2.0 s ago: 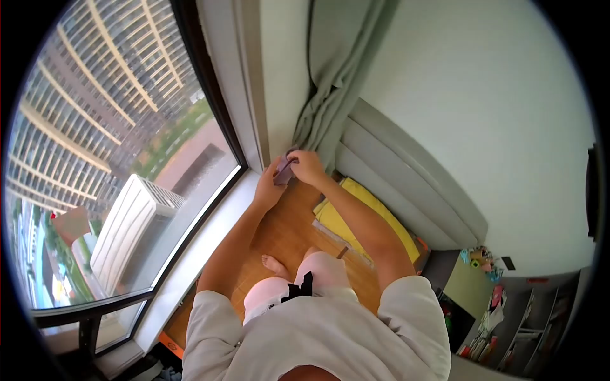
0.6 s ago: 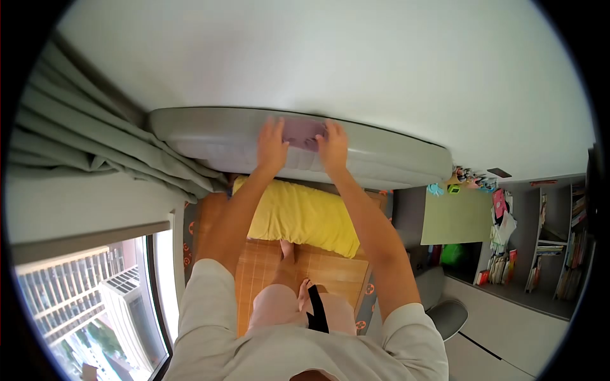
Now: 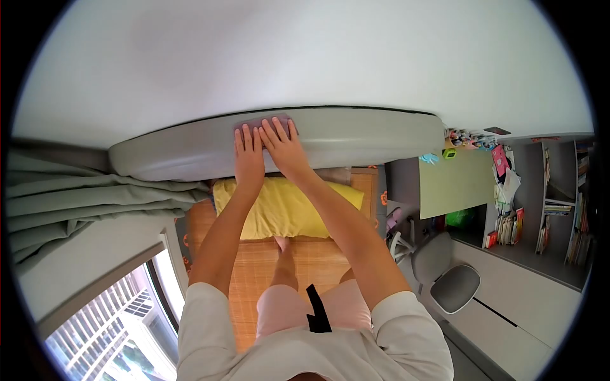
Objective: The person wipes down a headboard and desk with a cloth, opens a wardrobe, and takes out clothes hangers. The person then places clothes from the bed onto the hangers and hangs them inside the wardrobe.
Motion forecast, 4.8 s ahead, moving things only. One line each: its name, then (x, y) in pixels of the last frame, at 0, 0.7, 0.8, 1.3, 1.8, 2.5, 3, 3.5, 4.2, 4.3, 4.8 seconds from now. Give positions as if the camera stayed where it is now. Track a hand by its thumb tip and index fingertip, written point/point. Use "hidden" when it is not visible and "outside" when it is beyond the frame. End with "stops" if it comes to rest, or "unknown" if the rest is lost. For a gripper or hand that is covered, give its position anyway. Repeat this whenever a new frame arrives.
small mauve cloth: (265, 131) (425, 129) (436, 131) (439, 132) (438, 133) (438, 142) (444, 189) (438, 174) (440, 176) (439, 180) (454, 181)
left hand: (258, 149)/(256, 129) (420, 142)/(423, 126) (431, 143)/(433, 128) (434, 143)/(439, 129) (429, 145)/(437, 130) (429, 146)/(439, 138) (436, 199)/(441, 190) (433, 181)/(435, 173) (436, 185)/(438, 177) (435, 190)/(437, 182) (450, 188)/(452, 181)
right hand: (270, 147)/(261, 128) (428, 143)/(428, 127) (439, 145)/(438, 130) (443, 144)/(443, 131) (442, 144)/(442, 132) (440, 147)/(442, 140) (446, 196)/(445, 191) (441, 181)/(438, 175) (443, 184)/(441, 177) (441, 188)/(438, 182) (457, 189)/(456, 182)

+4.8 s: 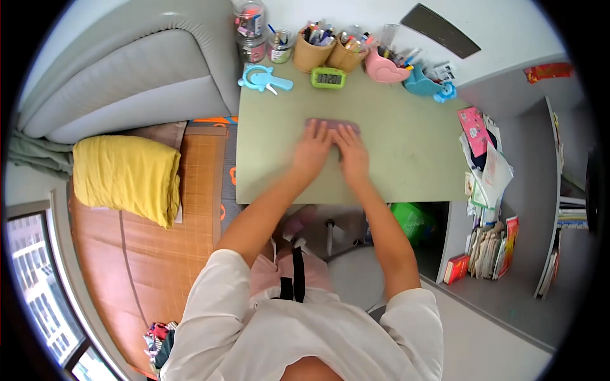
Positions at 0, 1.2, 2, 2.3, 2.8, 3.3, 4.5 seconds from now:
small mauve cloth: (333, 128) (377, 162) (457, 158) (443, 165) (356, 153) (260, 148) (267, 163)
left hand: (322, 144)/(327, 128) (360, 178)/(374, 165) (448, 163)/(456, 159) (433, 170)/(442, 166) (336, 169)/(352, 155) (253, 172)/(255, 153) (274, 187)/(265, 170)
right hand: (345, 150)/(335, 131) (381, 184)/(381, 167) (455, 175)/(459, 162) (441, 183)/(446, 168) (358, 173)/(357, 157) (275, 165)/(262, 152) (288, 170)/(272, 166)

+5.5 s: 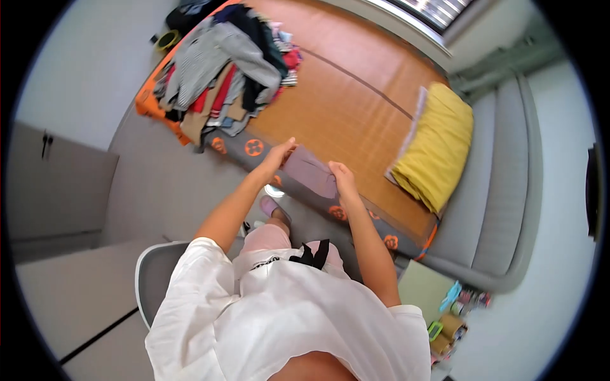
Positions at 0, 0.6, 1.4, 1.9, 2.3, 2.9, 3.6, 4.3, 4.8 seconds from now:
small mauve cloth: (311, 171) (159, 156) (110, 120) (153, 140) stops
grey and white swivel chair: (164, 276) (164, 276) (164, 276) (164, 276) (164, 276) (177, 285) (240, 314) (321, 323) (339, 324)
left hand: (297, 143)/(303, 151) (142, 161)/(146, 166) (104, 131)/(102, 132) (91, 154)/(90, 158) (95, 203)/(95, 209) (134, 268)/(128, 287) (197, 295)/(200, 317) (326, 321)/(334, 332) (358, 322)/(366, 331)
right hand: (329, 164)/(327, 164) (155, 140)/(157, 140) (113, 110)/(113, 110) (98, 121)/(100, 120) (84, 190)/(86, 192) (123, 287)/(126, 297) (190, 337)/(190, 351) (299, 363)/(302, 373) (329, 364)/(330, 374)

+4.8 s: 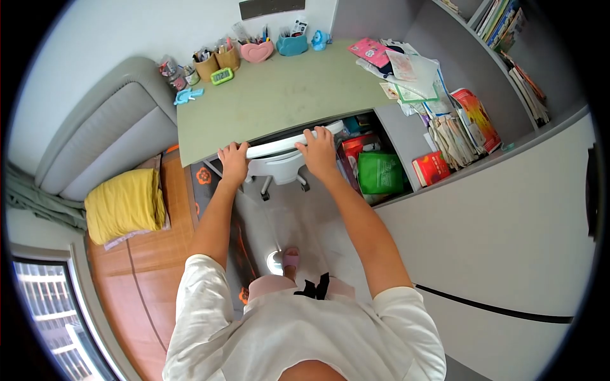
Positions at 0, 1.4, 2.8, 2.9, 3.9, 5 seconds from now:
grey and white swivel chair: (280, 157) (286, 199) stops
beige wardrobe door with long black handle: (491, 343) (529, 352) outside outside outside outside
left hand: (247, 161)/(248, 147) (475, 289)/(488, 284) outside outside (457, 336)/(475, 327) (430, 345)/(442, 332)
right hand: (297, 145)/(306, 131) (496, 318)/(503, 318) outside outside (476, 351)/(488, 352) (441, 357)/(451, 354)

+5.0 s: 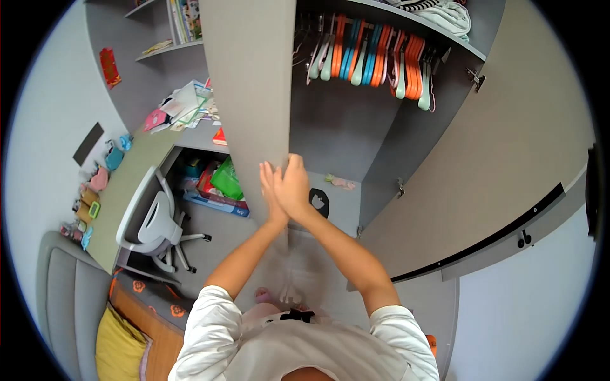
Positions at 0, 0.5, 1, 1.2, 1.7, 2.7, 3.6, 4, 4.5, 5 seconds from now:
plain beige wardrobe door: (250, 100) (185, 112) (172, 124) (167, 104) (150, 76) stops
bunch of orange, blue and pastel hangers: (370, 59) (370, 59) (370, 59) (370, 59) (370, 59) (346, 39) (337, 42) (339, 43) (333, 41) (308, 39)
bunch of pale green and pink hangers: (426, 86) (426, 86) (426, 86) (426, 86) (426, 86) (377, 71) (378, 66) (382, 65) (374, 65) (348, 58)
left hand: (292, 183)/(276, 165) (199, 202)/(196, 193) (161, 198)/(140, 188) (180, 186)/(156, 176) (353, 112)/(354, 86) (342, 64)/(352, 53) (312, 58)/(300, 51) (302, 53)/(296, 53) (313, 43)/(295, 49) (278, 51)/(269, 43)
right hand: (279, 167)/(289, 158) (187, 204)/(189, 191) (164, 198)/(160, 188) (191, 173)/(188, 163) (373, 98)/(375, 89) (379, 53)/(387, 53) (366, 49)/(380, 51) (368, 52)/(378, 52) (362, 50)/(368, 49) (339, 43)/(344, 43)

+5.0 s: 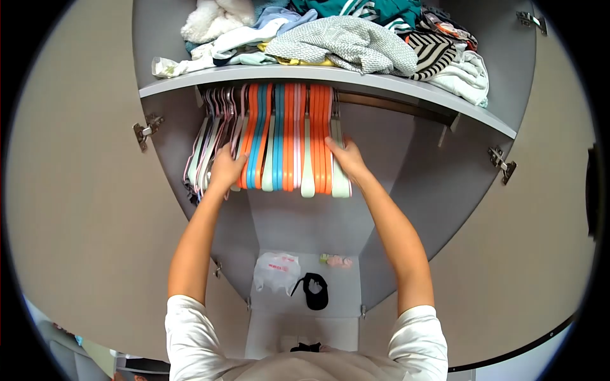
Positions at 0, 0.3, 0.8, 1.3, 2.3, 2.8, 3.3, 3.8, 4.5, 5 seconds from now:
bunch of pale green and pink hangers: (340, 157) (346, 158) (346, 158) (343, 154) (351, 154) (354, 158) (355, 157) (358, 158) (376, 159) (386, 277)
left hand: (246, 156)/(233, 143) (304, 160)/(299, 141) (345, 179)/(340, 160) (331, 168)/(330, 154) (338, 160)/(331, 147) (352, 171)/(347, 156) (365, 183)/(360, 169) (366, 178)/(358, 161) (377, 179)/(372, 164) (392, 252)/(397, 259)
right hand: (327, 141)/(333, 134) (342, 145)/(341, 149) (338, 148)/(338, 148) (331, 144)/(330, 140) (344, 133)/(342, 139) (355, 136)/(347, 143) (359, 139)/(356, 146) (349, 146)/(346, 148) (365, 142)/(359, 140) (377, 285)/(376, 278)

